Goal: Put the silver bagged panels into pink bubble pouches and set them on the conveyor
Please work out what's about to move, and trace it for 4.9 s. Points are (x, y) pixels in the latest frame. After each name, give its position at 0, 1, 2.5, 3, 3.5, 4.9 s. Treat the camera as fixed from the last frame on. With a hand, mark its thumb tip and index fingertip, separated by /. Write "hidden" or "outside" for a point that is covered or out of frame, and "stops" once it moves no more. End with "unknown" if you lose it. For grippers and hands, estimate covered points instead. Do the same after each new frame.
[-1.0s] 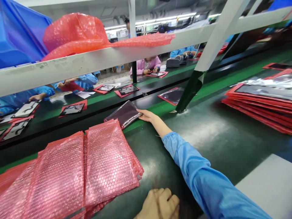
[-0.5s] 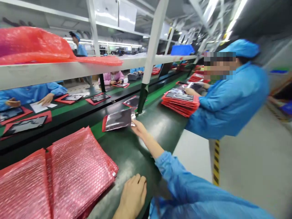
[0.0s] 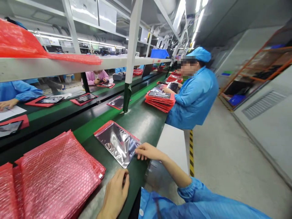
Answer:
silver bagged panel: (118, 143) (117, 139) (145, 131) hidden hidden hidden
pink bubble pouch: (109, 127) (103, 128) (103, 128) (118, 136) (117, 136) (120, 129)
left hand: (126, 175)/(128, 175) (122, 171)/(123, 165) (139, 159)/(135, 151) (129, 153)/(128, 150) (126, 144)/(125, 145) (125, 146)/(122, 144)
right hand: (133, 150)/(137, 155) (135, 135)/(138, 136) (156, 130)/(153, 132) unknown

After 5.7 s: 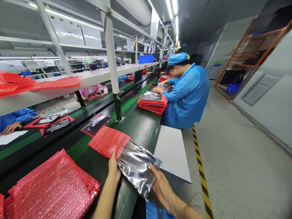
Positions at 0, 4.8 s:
silver bagged panel: (137, 165) outside
pink bubble pouch: (109, 142) outside
right hand: (152, 164)/(147, 165) outside

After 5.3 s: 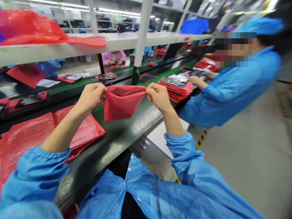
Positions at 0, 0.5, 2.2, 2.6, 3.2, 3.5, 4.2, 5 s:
pink bubble pouch: (123, 102) (109, 118) stops
silver bagged panel: (92, 100) (92, 100) (103, 88) (129, 104) (136, 106) (136, 106) (155, 106) (168, 117)
pink bubble pouch: hidden (77, 103) (94, 89) (117, 103) (122, 100) (137, 113) (130, 102) (140, 105)
left hand: (102, 92)/(101, 97) (109, 135)/(110, 136) unknown
right hand: (145, 89)/(145, 96) (124, 120)/(124, 123) (121, 85)/(123, 88) (147, 103)/(149, 107) (154, 107)/(153, 107) (151, 106)/(147, 109) (174, 110)/(171, 112) (185, 126)/(180, 126)

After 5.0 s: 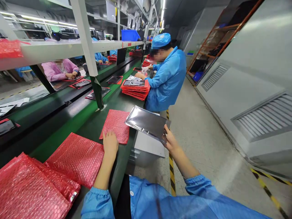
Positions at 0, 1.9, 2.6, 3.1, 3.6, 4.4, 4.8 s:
silver bagged panel: (148, 124) (143, 139) (137, 137) (136, 138) (137, 158) (139, 208) (144, 213)
pink bubble pouch: (116, 125) (111, 122) (101, 127) (104, 126) (104, 126) (115, 167) (123, 164)
left hand: (114, 137)/(115, 133) (119, 135)/(121, 132) (112, 141)/(114, 138) (115, 143)/(118, 141) (110, 135)/(113, 137) (124, 199)/(108, 191) (118, 212)/(118, 207)
right hand: (163, 124)/(159, 126) (154, 127)/(153, 130) (148, 132)/(148, 134) (146, 135)/(146, 139) unknown

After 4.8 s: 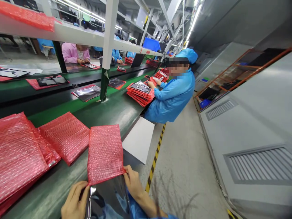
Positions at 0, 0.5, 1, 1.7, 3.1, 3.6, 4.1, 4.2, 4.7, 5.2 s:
silver bagged panel: (108, 198) outside (102, 187) (73, 116) hidden hidden hidden hidden hidden hidden
pink bubble pouch: (105, 153) (106, 179) (114, 191) (83, 128) (70, 135) stops
silver bagged panel: (87, 92) (87, 92) (87, 92) (87, 92) (84, 100) (79, 98) (102, 117) stops
pink bubble pouch: (76, 95) hidden hidden hidden (73, 102) (59, 100) (108, 109) (111, 110) (110, 112) (110, 112)
right hand: (123, 172)/(120, 173) (129, 202)/(127, 202) (141, 215)/(144, 218) unknown

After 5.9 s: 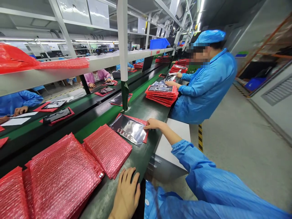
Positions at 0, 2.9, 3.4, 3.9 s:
silver bagged panel: (129, 129) (173, 133) (183, 133) (201, 124)
pink bubble pouch: (137, 122) (132, 129) (132, 126) (133, 134)
left hand: (135, 184)/(140, 174) (150, 147)/(143, 136) (141, 135)/(143, 133) (116, 117)/(116, 117)
right hand: (143, 129)/(150, 129) (192, 131)/(190, 135) (207, 135)/(204, 133) (223, 133)/(221, 133)

